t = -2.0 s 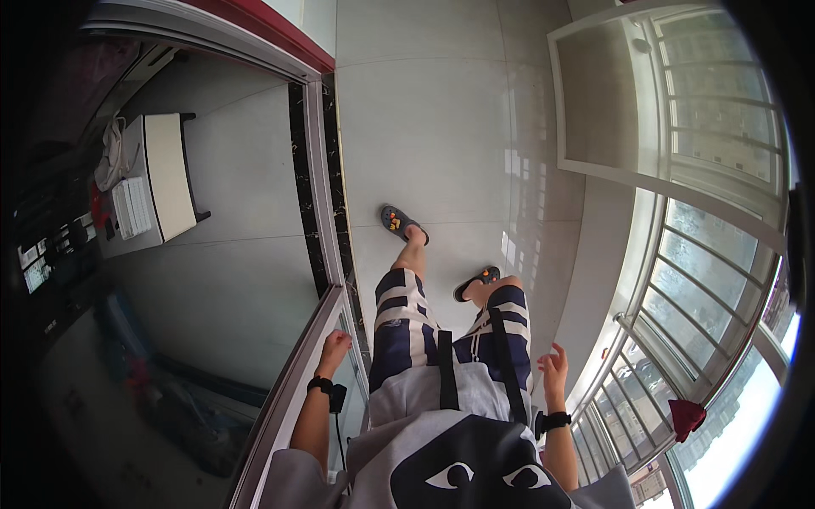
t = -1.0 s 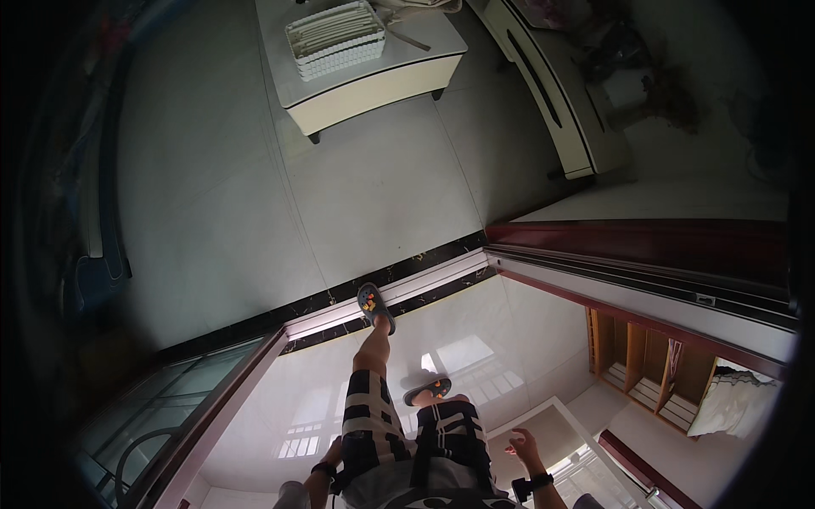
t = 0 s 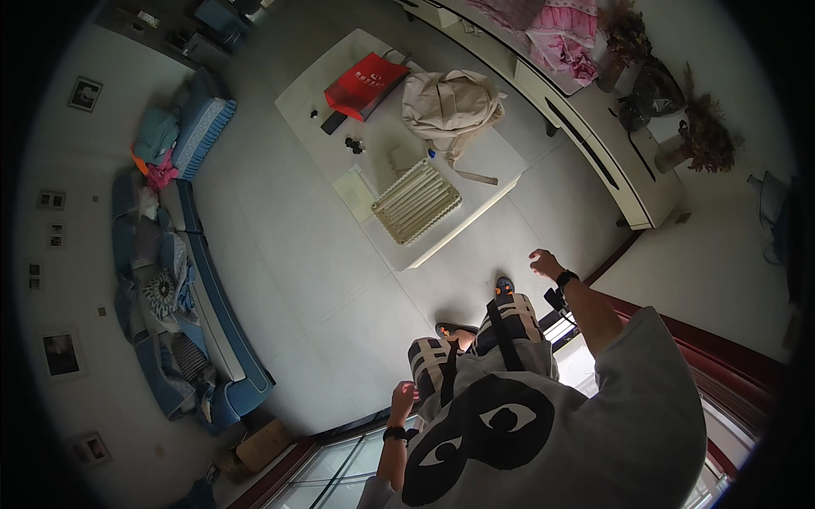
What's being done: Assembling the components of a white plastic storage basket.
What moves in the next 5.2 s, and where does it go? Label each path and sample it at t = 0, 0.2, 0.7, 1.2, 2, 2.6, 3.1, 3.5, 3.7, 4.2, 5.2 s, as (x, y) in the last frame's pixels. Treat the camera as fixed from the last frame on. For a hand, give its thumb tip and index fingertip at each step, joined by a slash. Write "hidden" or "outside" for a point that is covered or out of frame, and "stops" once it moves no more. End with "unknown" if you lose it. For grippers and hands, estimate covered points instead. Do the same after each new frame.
white perforated plastic basket: (416, 201) (416, 201) (416, 201) (417, 198) (411, 194) (391, 183) (356, 188) (362, 191) (371, 187) (374, 174) (376, 173)
left hand: (414, 382)/(416, 381) (396, 357)/(398, 355) (298, 223)/(296, 221) (379, 204)/(384, 192) (383, 209)/(390, 186) (357, 189)/(369, 177) (324, 198)/(334, 184) (336, 208)/(340, 194) (351, 196)/(350, 187) (359, 196)/(359, 182) (377, 194)/(370, 178)
right hand: (521, 255)/(520, 247) (458, 222)/(457, 209) (426, 270)/(429, 274) (410, 232)/(419, 232) (402, 228)/(417, 226) (389, 223)/(402, 219) (422, 237)/(435, 234) (420, 248)/(430, 254) (426, 249)/(438, 255) (421, 245)/(429, 245) (421, 246)/(425, 248)

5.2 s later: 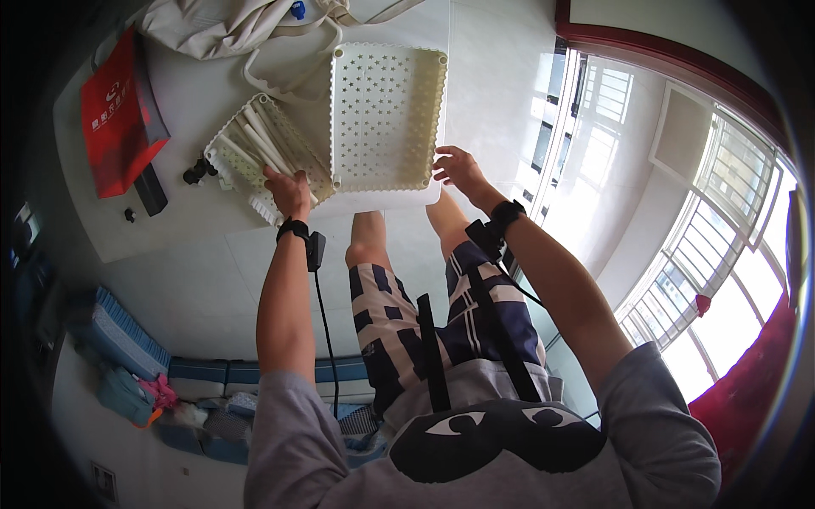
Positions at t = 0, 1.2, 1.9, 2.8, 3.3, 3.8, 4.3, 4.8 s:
bunch of white plastic rods: (264, 144) (377, 234) (291, 211) (267, 183) (327, 224) (326, 230) (328, 224) (315, 212)
white plastic rod: hidden (414, 239) (405, 230) (432, 228) (448, 226) (457, 220) (456, 225) (448, 233)
left hand: (301, 170)/(268, 167) (407, 281)/(402, 259) (323, 247)/(314, 237) (281, 222)/(276, 207) (340, 258)/(342, 256) (339, 257)/(340, 266) (340, 248)/(344, 254) (332, 232)/(341, 237)
right hand: (439, 164)/(436, 156) (401, 254)/(386, 224) (401, 215)/(393, 207) (432, 211)/(419, 213) (454, 221)/(449, 223) (453, 222)/(453, 220) (447, 229)/(449, 219) (437, 221)/(437, 209)

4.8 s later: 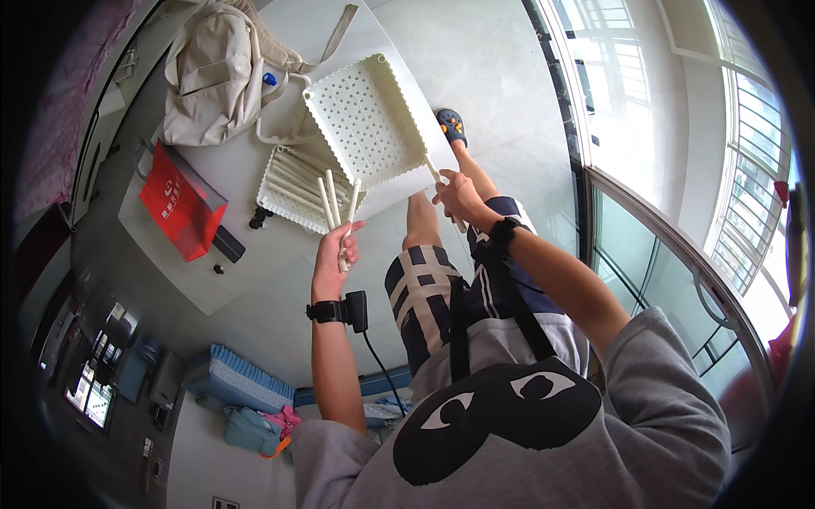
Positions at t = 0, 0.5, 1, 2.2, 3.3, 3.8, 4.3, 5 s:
white perforated plastic basket: (365, 121) (365, 121) (365, 121) (365, 121) (373, 138) (365, 125) (365, 125) (355, 130)
bunch of white plastic rods: (334, 213) (337, 189) (341, 191) (330, 192) (360, 218) (323, 212) hidden hidden
white plastic rod: (444, 190) (450, 174) (442, 177) (437, 173) (459, 185) (445, 174) stops
white plastic rod: (352, 216) (354, 207) (358, 210) (349, 211) (380, 238) (372, 224) stops
white plastic rod: hidden hidden hidden hidden hidden hidden (387, 151) (402, 78)
white plastic rod: hidden hidden hidden hidden hidden hidden (364, 170) (295, 165)
left hand: (350, 222)/(363, 225) (355, 198)/(363, 202) (362, 207)/(359, 213) (352, 210)/(357, 211) (382, 233)/(383, 255) (343, 229)/(351, 239) (402, 199)/(408, 215) (291, 175)/(293, 166)
right hand: (439, 184)/(441, 176) (441, 174)/(445, 177) (437, 160)/(433, 162) (432, 163)/(427, 174) (449, 174)/(445, 179) (473, 107)/(467, 107) (404, 186)/(406, 189) (411, 86)/(404, 81)

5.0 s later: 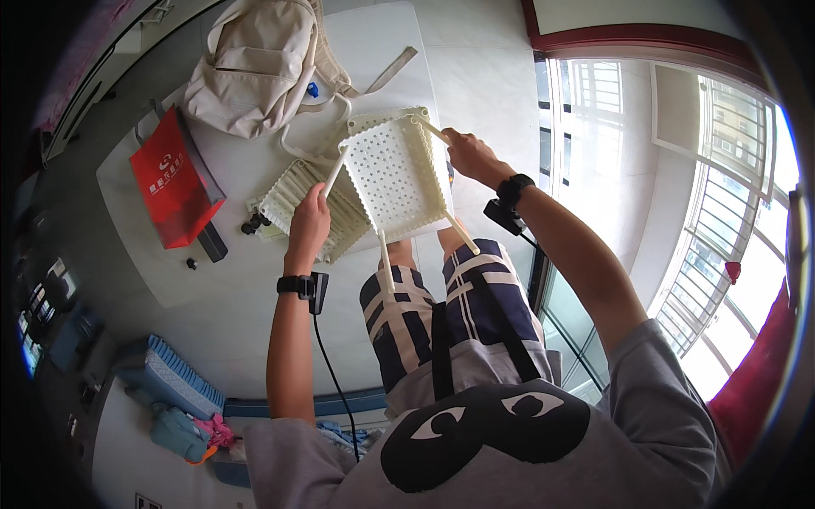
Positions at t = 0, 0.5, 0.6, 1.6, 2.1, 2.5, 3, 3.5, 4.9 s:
white perforated plastic basket: (395, 173) (394, 177) (393, 183) (396, 182) (400, 180) (404, 191) (402, 191) (409, 193) (393, 199)
white plastic rod: (462, 234) (462, 236) (461, 239) (451, 241) (452, 241) (452, 264) (456, 262) (466, 260) (458, 255)
white plastic rod: (386, 262) (385, 264) (385, 267) (374, 273) (374, 266) (375, 272) (376, 271) (386, 272) (383, 285)
white plastic rod: (447, 139) (444, 138) (444, 141) (427, 137) (431, 141) (461, 161) (454, 168) (447, 152) (431, 165)
white plastic rod: (327, 187) (328, 185) (329, 180) (360, 156) (356, 154) (358, 168) (355, 166) (350, 171) (336, 180)
left hand: (323, 196)/(323, 187) (324, 195)/(326, 188) (328, 189)/(327, 180) (369, 172)/(378, 171) (368, 170)/(370, 171) (361, 177)/(362, 181) (359, 170)/(361, 176) (354, 179)/(357, 183) (343, 184)/(340, 187)
right hand: (453, 149)/(446, 141) (448, 150)/(446, 150) (446, 150)/(445, 151) (426, 153)/(424, 150) (426, 152)/(424, 149) (467, 169)/(462, 167) (456, 181)/(453, 179) (448, 165)/(443, 162) (428, 173)/(429, 175)

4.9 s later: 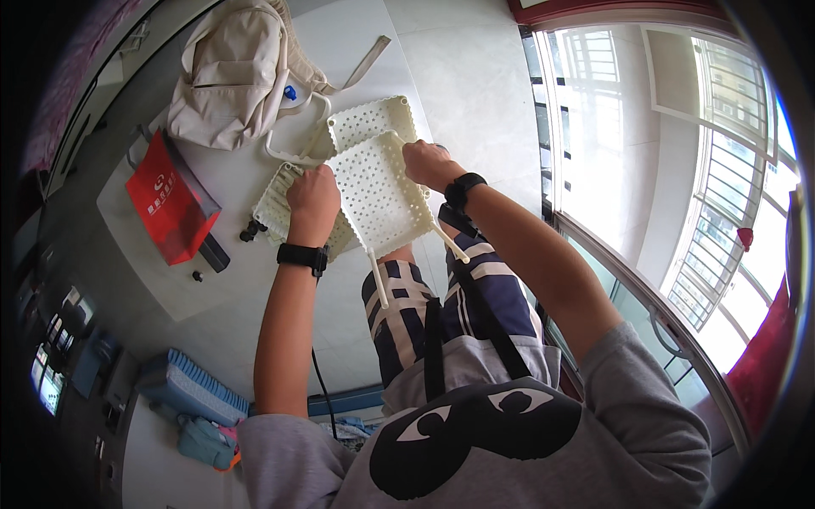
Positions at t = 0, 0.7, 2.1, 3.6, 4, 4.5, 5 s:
white perforated plastic basket: (378, 192) (377, 194) (382, 192) (379, 188) (384, 186) (334, 194) (292, 279)
white plastic rod: (451, 243) (444, 248) (445, 255) (452, 243) (449, 246) (422, 243) (342, 309)
white plastic rod: (378, 280) (371, 279) (372, 279) (369, 265) (369, 266) (355, 278) (288, 355)
white plastic rod: (415, 153) (397, 140) (422, 149) (416, 131) (427, 130) (318, 203) (279, 256)
white plastic rod: (317, 181) (316, 198) (326, 189) (324, 151) (329, 158) (257, 242) (230, 332)
left hand: (324, 183)/(322, 186) (320, 200)/(320, 204) (334, 191)/(330, 196) (338, 141)/(339, 145) (345, 149)/(344, 146) (258, 265)/(257, 252) (280, 373)/(286, 367)
right hand: (412, 161)/(414, 163) (395, 151)/(396, 152) (420, 159)/(424, 163) (410, 138)/(408, 148) (413, 133)/(417, 143) (460, 177)/(455, 185) (429, 192)/(429, 197)

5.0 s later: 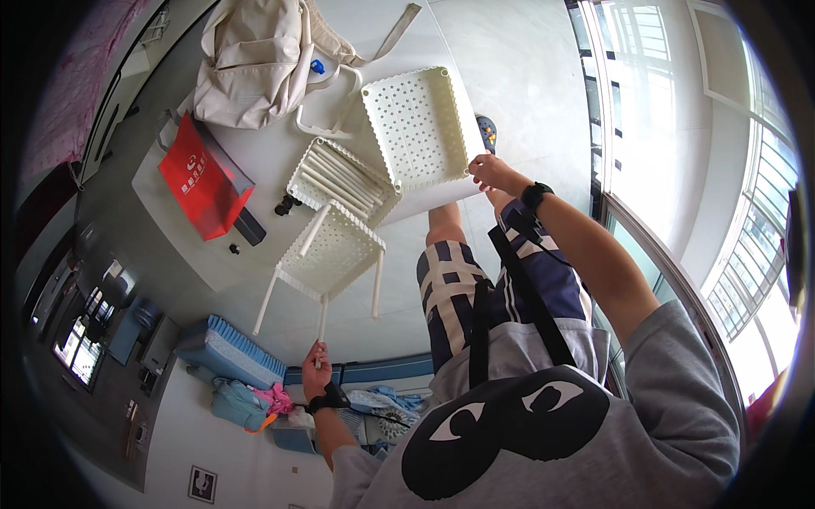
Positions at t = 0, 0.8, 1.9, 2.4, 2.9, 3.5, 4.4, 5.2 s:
white perforated plastic basket: (330, 252) (318, 271) (291, 224) stops
white plastic rod: (378, 284) (358, 309) (326, 267) stops
white plastic rod: (322, 327) (322, 331) (293, 290) stops
white plastic rod: (315, 230) (284, 266) (259, 208) stops
white plastic rod: (265, 304) (261, 288) (232, 243) stops
bunch of white plastic rods: hidden hidden (344, 184) (340, 175) (338, 187) (428, 227) (389, 232) (396, 218)
white plastic rod: hidden hidden hidden hidden hidden (442, 218) (477, 196) (484, 189)
left hand: (312, 345)/(318, 339) (361, 313)/(363, 310) (378, 241)/(385, 241) (367, 180)/(344, 189) (356, 196)/(357, 199) (446, 233)/(457, 233) (401, 238)/(407, 243) (399, 228)/(400, 235)
right hand: (472, 168)/(471, 173) (447, 186)/(448, 188) (467, 188)/(466, 192) (486, 213)/(483, 214) (454, 210)/(449, 209) (440, 211)/(444, 223) (474, 206)/(475, 211) (481, 188)/(483, 195)

